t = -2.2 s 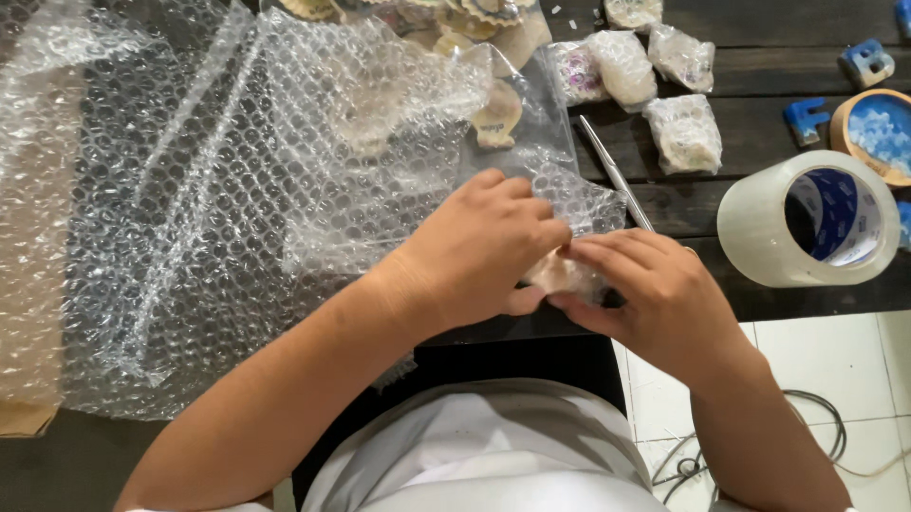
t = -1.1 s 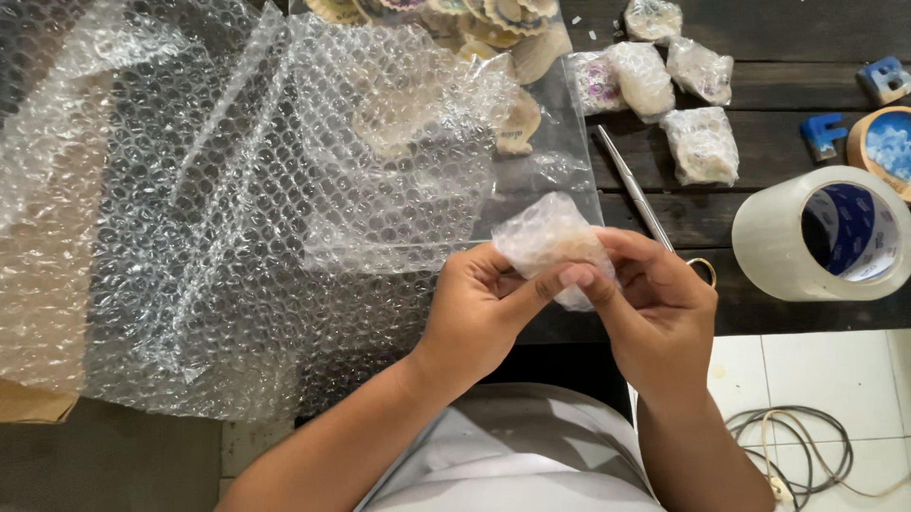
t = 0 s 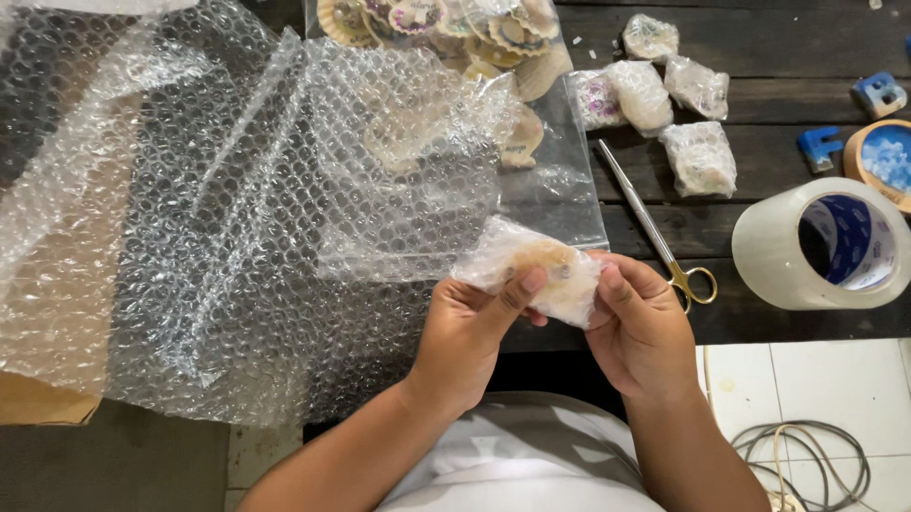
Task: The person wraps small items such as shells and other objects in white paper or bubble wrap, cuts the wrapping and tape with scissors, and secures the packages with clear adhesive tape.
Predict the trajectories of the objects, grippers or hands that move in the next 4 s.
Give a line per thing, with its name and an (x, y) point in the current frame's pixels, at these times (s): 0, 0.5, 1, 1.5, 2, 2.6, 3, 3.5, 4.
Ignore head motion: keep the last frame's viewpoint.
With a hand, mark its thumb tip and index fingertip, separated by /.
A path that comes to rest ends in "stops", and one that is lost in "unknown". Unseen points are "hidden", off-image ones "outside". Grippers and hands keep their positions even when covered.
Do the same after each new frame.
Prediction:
shell in a small piece of bubble wrap: (538, 272) (557, 283) (541, 272) (539, 272) (564, 276) (558, 294) (552, 289) (545, 296) (534, 317)
left hand: (546, 272)/(550, 278) (542, 280)/(568, 266) (538, 319)/(548, 300) (528, 298)/(540, 292) (545, 300)/(572, 287) (545, 311)/(548, 325) (543, 300)/(560, 291) (543, 296)/(545, 310) (533, 295)/(541, 257)
right hand: (608, 273)/(589, 254) (571, 319)/(570, 305) (556, 327)/(556, 312) (545, 281)/(559, 220) (580, 301)/(630, 239) (572, 313)/(590, 272) (573, 286)/(581, 231) (568, 275)/(558, 259) (560, 287)/(555, 259)

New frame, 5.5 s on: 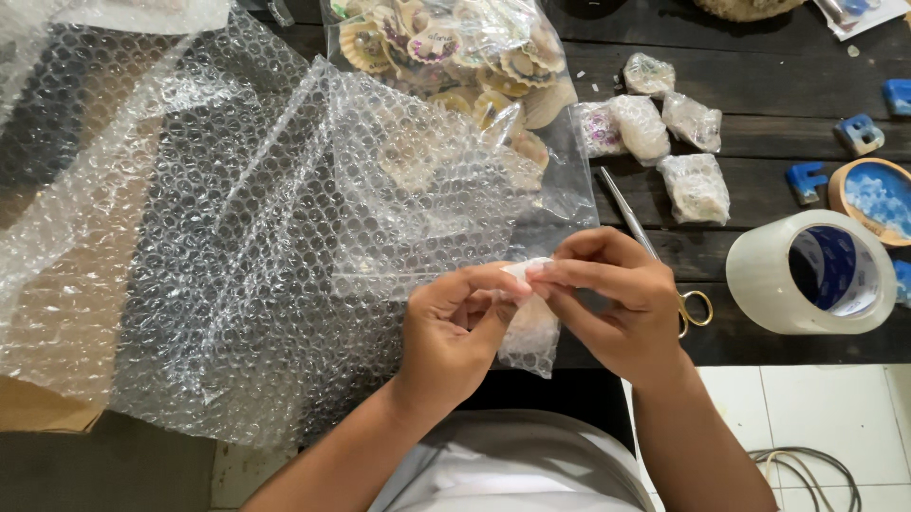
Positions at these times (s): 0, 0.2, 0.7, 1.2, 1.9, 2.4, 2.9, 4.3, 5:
shell in a small piece of bubble wrap: (530, 319) (533, 309) (549, 320) (537, 393) (577, 451) (571, 468) (582, 458) (575, 461) (578, 465)
roll of clear tape: (811, 273) (811, 273) (811, 273) (826, 261) (556, 334) (559, 354) (557, 344) (562, 352) (563, 357)
left hand: (522, 290)/(529, 290) (524, 286)/(529, 277) (548, 309)/(560, 285) (508, 394)/(533, 362) (557, 445)/(572, 427) (554, 472)/(573, 454) (552, 451)/(568, 438) (548, 456)/(569, 445) (554, 460)/(575, 445)
right hand: (531, 284)/(535, 271) (526, 310)/(532, 268) (554, 323)/(557, 292) (804, 309)/(835, 293) (662, 318)/(643, 275) (600, 305)/(567, 275) (617, 287)/(613, 289) (578, 284)/(533, 256) (572, 305)/(570, 296)

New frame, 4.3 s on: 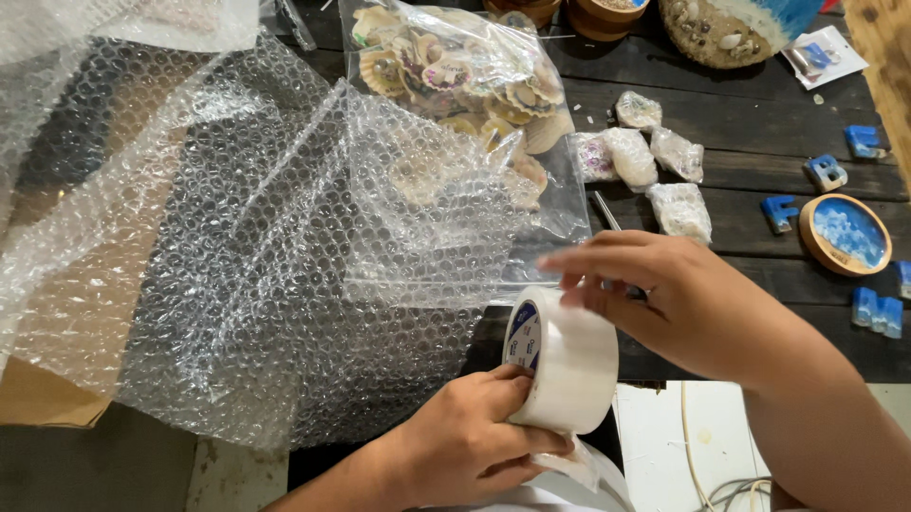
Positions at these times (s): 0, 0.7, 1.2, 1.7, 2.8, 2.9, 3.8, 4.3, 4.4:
shell in a small piece of bubble wrap: (572, 462) (575, 466) (572, 468) (567, 445) (576, 437) (577, 437) (541, 433) (535, 376) (544, 365)
roll of clear tape: (561, 358) (562, 363) (559, 361) (546, 346) (546, 338) (546, 336) (542, 318) (573, 317) (583, 317)
left hand: (547, 457)/(567, 446) (552, 461)/(572, 447) (554, 458)/(570, 447) (543, 442)/(565, 426) (552, 437)/(572, 420) (553, 437)/(573, 418) (521, 444)/(535, 416) (522, 359)/(557, 331) (533, 348)/(570, 325)
right hand: (578, 295)/(536, 268) (571, 314)/(568, 307) (575, 309)/(593, 317) (586, 317)/(572, 294) (591, 298)/(555, 265) (583, 289)/(558, 272) (595, 276)/(589, 261) (585, 279)/(591, 255) (588, 276)/(592, 264)

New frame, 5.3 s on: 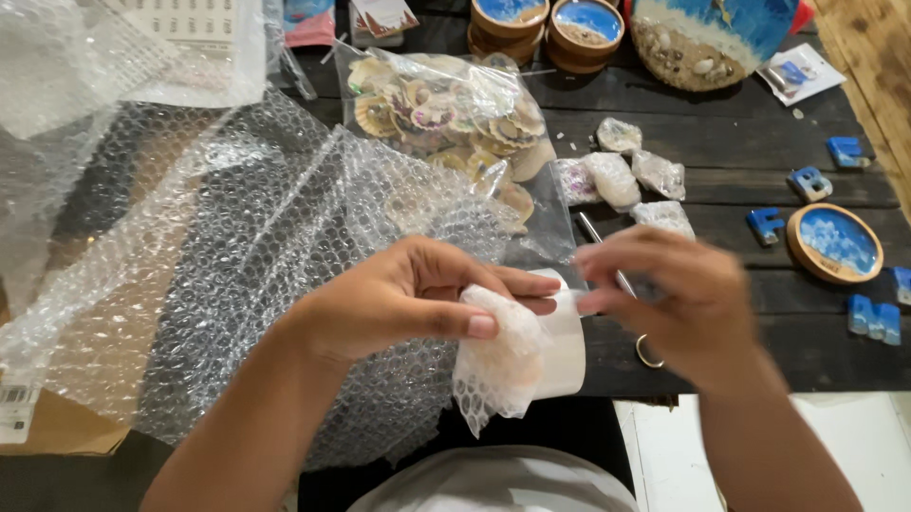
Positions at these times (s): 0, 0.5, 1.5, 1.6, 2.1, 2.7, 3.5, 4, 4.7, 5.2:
shell in a small piece of bubble wrap: (498, 356) (514, 311) (508, 295) (507, 297) (510, 298) (514, 225) (527, 303) (557, 330) (566, 347) (561, 299)
roll of clear tape: (555, 338) (543, 351) (543, 351) (543, 351) (543, 351) (519, 308) (527, 287) stops
gold-handled scissors: (621, 282) (653, 308) (705, 315) (662, 310) (626, 286) (648, 251) (637, 298) (618, 287) (608, 288) (608, 288)
cut strip of clear tape: hidden hidden hidden hidden hidden hidden (587, 219) (598, 229) (604, 248) (671, 260)
left hand: (491, 332)/(527, 316) (496, 265)/(518, 271) (489, 250)/(518, 256) (492, 250)/(514, 256) (495, 251)/(514, 258) (483, 195)/(533, 178) (486, 273)/(508, 264) (544, 322)/(562, 298) (558, 342)/(577, 312) (554, 297)/(564, 267)
right hand: (578, 307)/(580, 266) (692, 371)/(684, 341) (765, 407)/(738, 309) (745, 407)/(709, 306) (714, 333)/(678, 269) (711, 274)/(685, 260) (677, 345)/(632, 333) (653, 334)/(618, 280) (605, 253)/(618, 240) (680, 271)/(697, 270)

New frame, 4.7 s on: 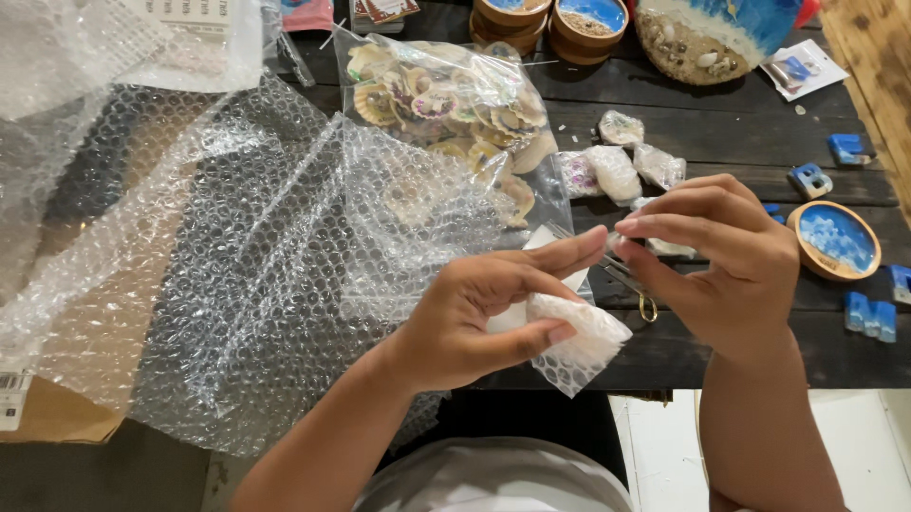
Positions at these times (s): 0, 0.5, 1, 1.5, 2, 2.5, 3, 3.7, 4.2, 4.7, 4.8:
shell in a small piece of bubble wrap: (576, 338) (571, 290) (572, 271) (568, 267) (567, 269) (566, 273) (565, 276) (543, 261) (541, 256) (549, 271) (549, 272)
cut strip of clear tape: (615, 239) (681, 252) (624, 313) (606, 293) (591, 276) (612, 268) hidden hidden hidden hidden hidden
left hand: (569, 333)/(588, 303) (564, 288)/(574, 257) (568, 272)/(555, 244) (565, 269)/(555, 243) (569, 282)/(561, 243) (567, 281)/(558, 241) (571, 281)/(562, 240) (553, 267)/(546, 227) (556, 277)/(548, 229) (545, 266)/(548, 241) (544, 266)/(546, 239)
right hand: (614, 245)/(628, 232) (691, 263)/(707, 263) (613, 325)/(665, 290) (607, 328)/(596, 327) (583, 273)/(592, 276) (633, 283)/(614, 275) (667, 262)/(646, 257) (571, 247)/(571, 255) (554, 245)/(567, 252) (562, 260)/(598, 272) (565, 259)/(597, 251)

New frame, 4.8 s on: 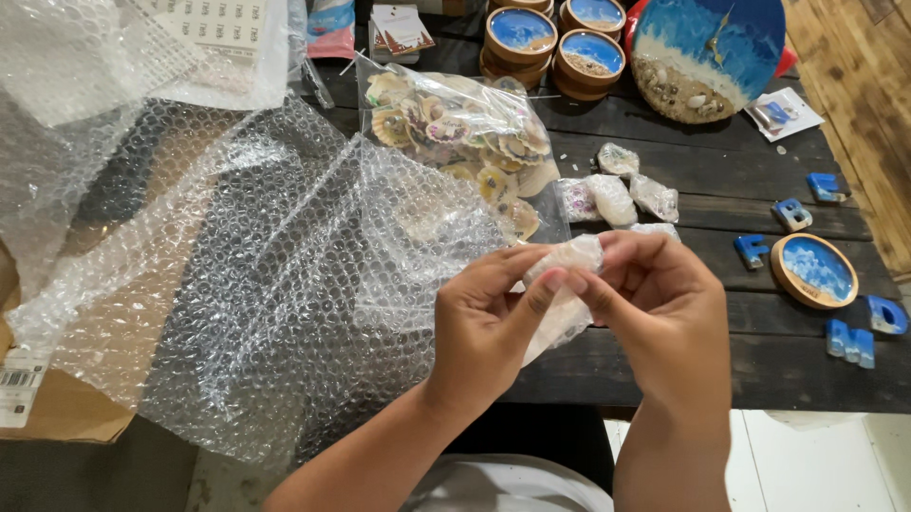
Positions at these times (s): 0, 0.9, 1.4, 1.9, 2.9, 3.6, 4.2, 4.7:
shell in a small piece of bubble wrap: (561, 287) (548, 276) (550, 269) (553, 275) (556, 291) (555, 272) (543, 261) (541, 255)
left hand: (559, 280)/(559, 257) (543, 254)/(545, 241) (544, 250)/(552, 230) (545, 252)/(538, 197) (550, 251)/(560, 243) (550, 306)/(562, 256) (551, 304)/(540, 296) (541, 283)/(539, 289)
right hand: (576, 276)/(605, 270) (561, 275)/(566, 231) (545, 292)/(563, 221) (611, 262)/(573, 236) (595, 337)/(560, 283) (571, 287)/(571, 265) (575, 296)/(575, 289) (558, 288)/(567, 292)

